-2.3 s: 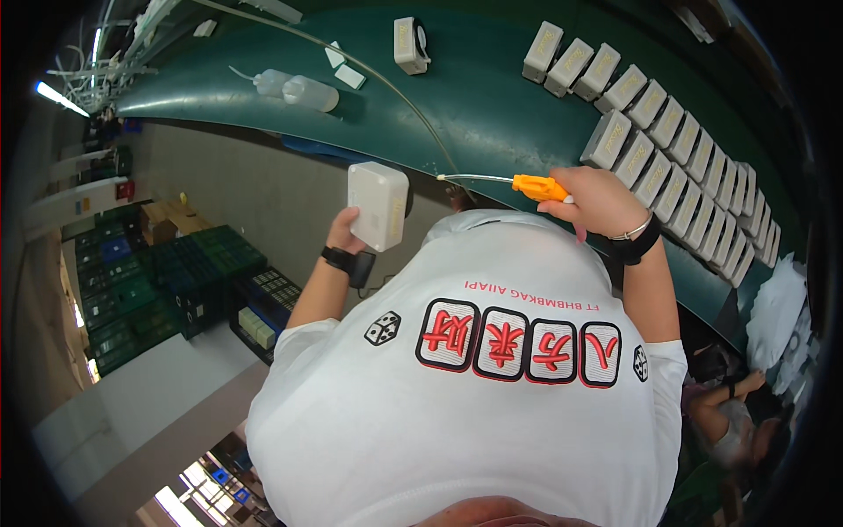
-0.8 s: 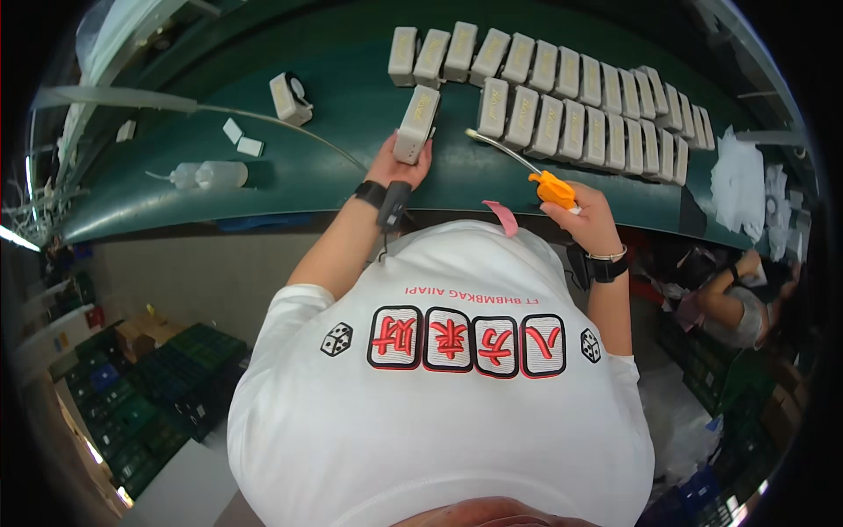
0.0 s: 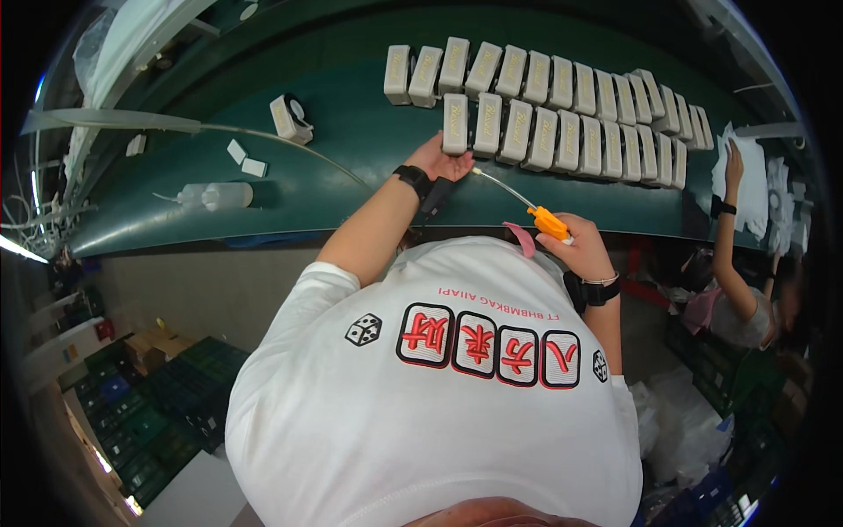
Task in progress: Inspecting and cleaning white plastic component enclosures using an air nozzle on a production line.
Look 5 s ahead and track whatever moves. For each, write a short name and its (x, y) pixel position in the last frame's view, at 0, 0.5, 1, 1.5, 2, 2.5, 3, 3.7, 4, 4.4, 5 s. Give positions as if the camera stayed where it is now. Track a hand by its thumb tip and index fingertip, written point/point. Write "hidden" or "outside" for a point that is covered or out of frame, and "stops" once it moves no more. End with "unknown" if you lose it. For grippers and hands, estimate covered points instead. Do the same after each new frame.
white plastic enclosure with black disc: (290, 119) (290, 119) (290, 119) (290, 119) (290, 119) (290, 119) (290, 119) (290, 119) (290, 119) (290, 119) (308, 117)
orange air nozzle gun: (549, 223) (589, 244) (605, 229) stops
white wiping cloth: hidden (575, 266) (590, 250) (566, 206) (474, 142) (466, 147) (467, 153) (457, 159) (470, 158) (480, 172) (489, 178)
translucent squeeze bottle: (228, 196) (228, 196) (228, 196) (243, 187) (378, 223) (406, 215) (409, 214) (382, 225) (289, 217) (256, 198) (246, 189)
left hand: (442, 132)/(465, 145) (386, 184)/(403, 189) (277, 200)/(273, 203) (262, 177)/(235, 187) (394, 245)/(371, 211) (419, 246)/(408, 208) (419, 243)/(410, 205) (402, 248)/(386, 217) (311, 215)/(286, 212) (272, 191)/(246, 201) (356, 98)/(313, 103)
right hand: (542, 239)/(545, 224) (579, 241)/(584, 238) (598, 230)/(590, 234) (575, 206)/(574, 195) (483, 132)/(484, 126) (465, 134)/(469, 126) (464, 139)/(468, 136) (457, 137)/(455, 140) (472, 143)/(465, 141) (486, 164)/(480, 156) (498, 169)/(492, 164)

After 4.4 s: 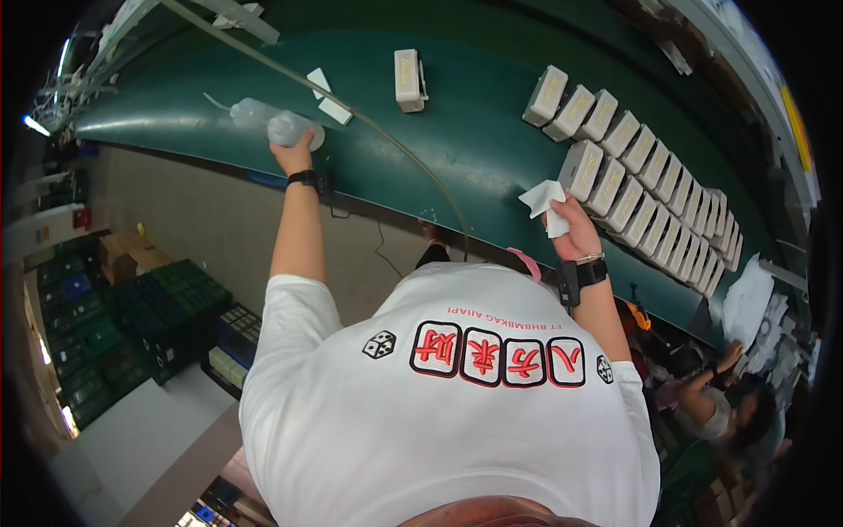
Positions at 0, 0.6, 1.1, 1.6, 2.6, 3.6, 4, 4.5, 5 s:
white plastic enclosure with black disc: (410, 80) (392, 69) (448, 59) (542, 206) (557, 244) (514, 242) (533, 243) (520, 233) (485, 177)
white wiping cloth: (545, 206) (549, 216) (564, 222) (548, 152) (608, 192) (499, 188) (570, 194) (514, 191) (527, 194)
left hand: (314, 129)/(281, 129) (451, 71)/(399, 54) (439, 66)/(433, 43) (510, 211)/(532, 168) (509, 251)/(526, 200) (494, 255)/(514, 211) (478, 255)/(497, 194) (474, 247)/(475, 167) (435, 169)/(447, 129)
right hand: (555, 202)/(550, 190) (566, 214)/(561, 205) (585, 227)/(583, 220) (575, 239)/(580, 208) (657, 220)/(638, 197) (538, 260)/(525, 236) (600, 222)/(602, 205) (552, 251)/(555, 219) (568, 224)/(570, 199)

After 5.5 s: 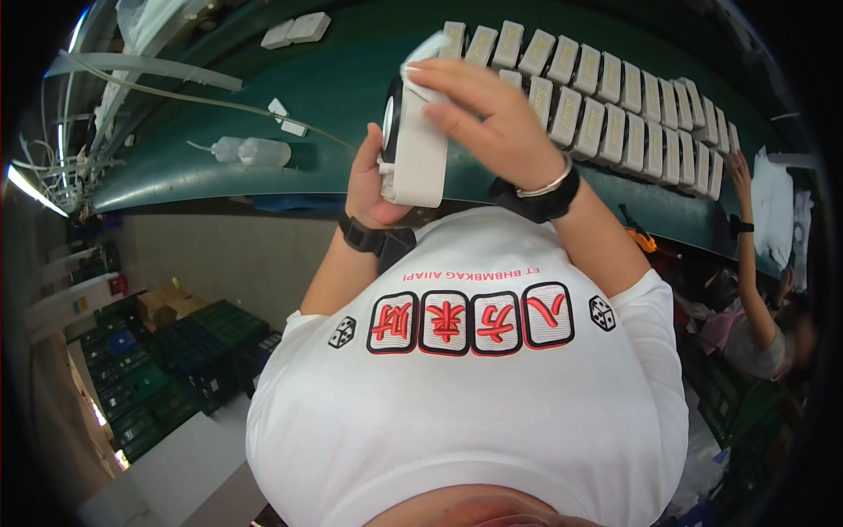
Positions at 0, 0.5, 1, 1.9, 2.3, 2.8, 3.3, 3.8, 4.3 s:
white plastic enclosure with black disc: (415, 142) (396, 110) (357, 142) (343, 153) (350, 176) (370, 193) (344, 184) (351, 226) (433, 124)
orange air nozzle gun: (641, 238) (641, 238) (641, 238) (641, 238) (641, 238) (639, 249) (487, 183) (468, 170) (541, 199)
white wiping cloth: (424, 66) (367, 145) (459, 127) (407, 160) (489, 171) stops
left hand: (365, 126)/(418, 118) (365, 126)/(402, 112) (355, 129)/(402, 104) (335, 145)/(363, 109) (336, 175)/(362, 153) (349, 189)/(351, 176) (350, 198)/(324, 157) (347, 213)/(351, 189) (432, 123)/(420, 88)
right hand: (446, 101)/(431, 69) (407, 210)/(375, 194) (491, 128)/(478, 119) (448, 187)/(424, 176) (548, 213)/(547, 204) (626, 243)/(629, 240) (510, 202)/(516, 197) (483, 198)/(501, 201) (535, 231)/(534, 219)

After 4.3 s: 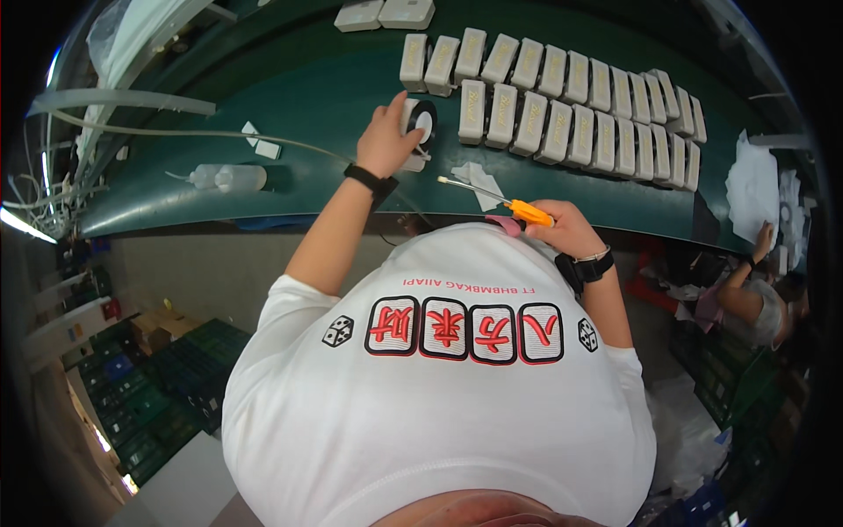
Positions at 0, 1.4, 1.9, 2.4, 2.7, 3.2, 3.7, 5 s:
white plastic enclosure with black disc: (416, 133) (388, 64) stops
white plastic enclosure with black disc: (407, 13) outside (322, 20) (313, 63) (242, 48) (234, 278) (245, 304) (279, 291)
white plastic enclosure with black disc: (360, 14) outside (277, 71) (282, 117) stops
orange air nozzle gun: (531, 212) (618, 361) (631, 304) (609, 287) (573, 258) (415, 244) (366, 271) (383, 264)
left hand: (416, 133)/(402, 98) (428, 37)/(447, 1) (340, 79)/(324, 41) (340, 107)/(320, 69) (331, 90)/(273, 54) (307, 268)/(237, 264) (298, 301)/(249, 300) (297, 305)/(284, 283)
right hand: (523, 234)/(521, 222) (608, 359)/(601, 363) (621, 301)/(622, 301) (598, 287)/(602, 281) (570, 258)/(575, 244) (453, 255)/(484, 224) (412, 269)/(441, 236) (409, 267)/(436, 235)

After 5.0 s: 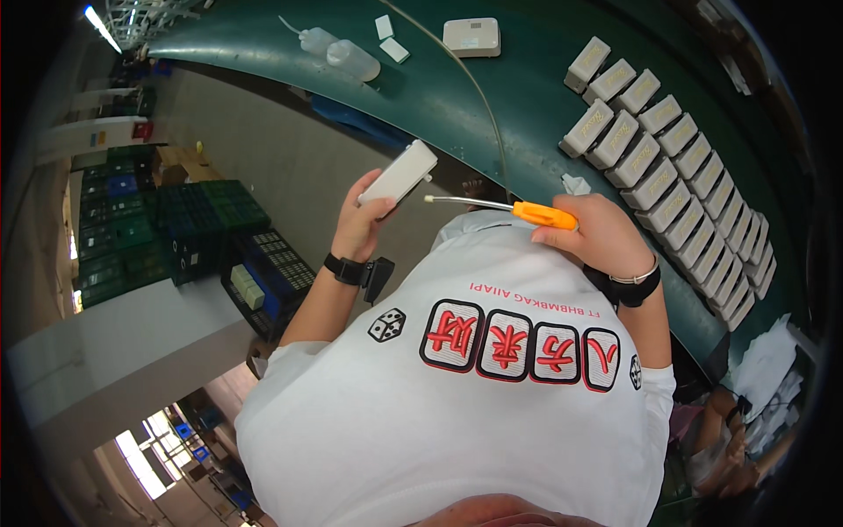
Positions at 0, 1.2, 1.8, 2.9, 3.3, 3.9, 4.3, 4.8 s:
white plastic enclosure with black disc: (398, 178) (436, 151) (483, 152) (749, 397) (737, 353) (746, 332) stops
white plastic enclosure with black disc: (472, 37) (472, 37) (472, 37) (472, 37) (472, 37) (472, 37) (449, 29) (484, 29)
orange air nozzle gun: (544, 216) (627, 268) (650, 326) (655, 330) (655, 330) (655, 330) (655, 330) (706, 389)
left hand: (389, 201)/(379, 174) (394, 148)/(445, 154) (437, 156)/(475, 143) (613, 230)/(655, 228) (529, 189)/(556, 168) (472, 46)/(470, 52) (455, 26)/(447, 31) (475, 35)/(476, 44)
right hand: (540, 230)/(569, 219) (615, 271)/(622, 258) (646, 314)/(646, 315) (718, 400)/(724, 399) (725, 352)/(721, 360) (681, 364)/(686, 368) (640, 319)/(643, 316) (697, 379)/(698, 373)

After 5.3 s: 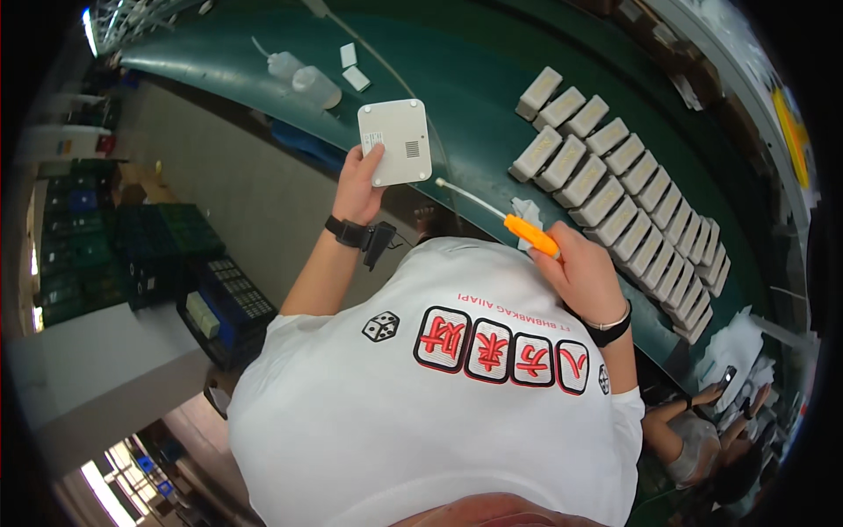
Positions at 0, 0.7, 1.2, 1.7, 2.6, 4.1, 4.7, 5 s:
white plastic enclosure with black disc: (394, 141) (363, 172) (380, 193) (337, 195) (443, 148) (702, 344) (688, 331) (694, 323)
orange air nozzle gun: (531, 235) (507, 215) (529, 226) (508, 225) (620, 337) (600, 311) stops
left hand: (380, 146)/(381, 140) (348, 190)/(343, 162) (359, 210)/(365, 179) (334, 198)/(356, 191) (420, 151)/(470, 155) (574, 267)/(607, 242) (469, 212)/(472, 191) (475, 209)/(474, 188)
right hand: (540, 258)/(552, 241) (513, 240)/(533, 229) (539, 245)/(554, 240) (529, 255)/(537, 244) (616, 331)/(623, 326) (672, 369)/(701, 369) (680, 337)/(685, 348) (682, 330)/(689, 335)

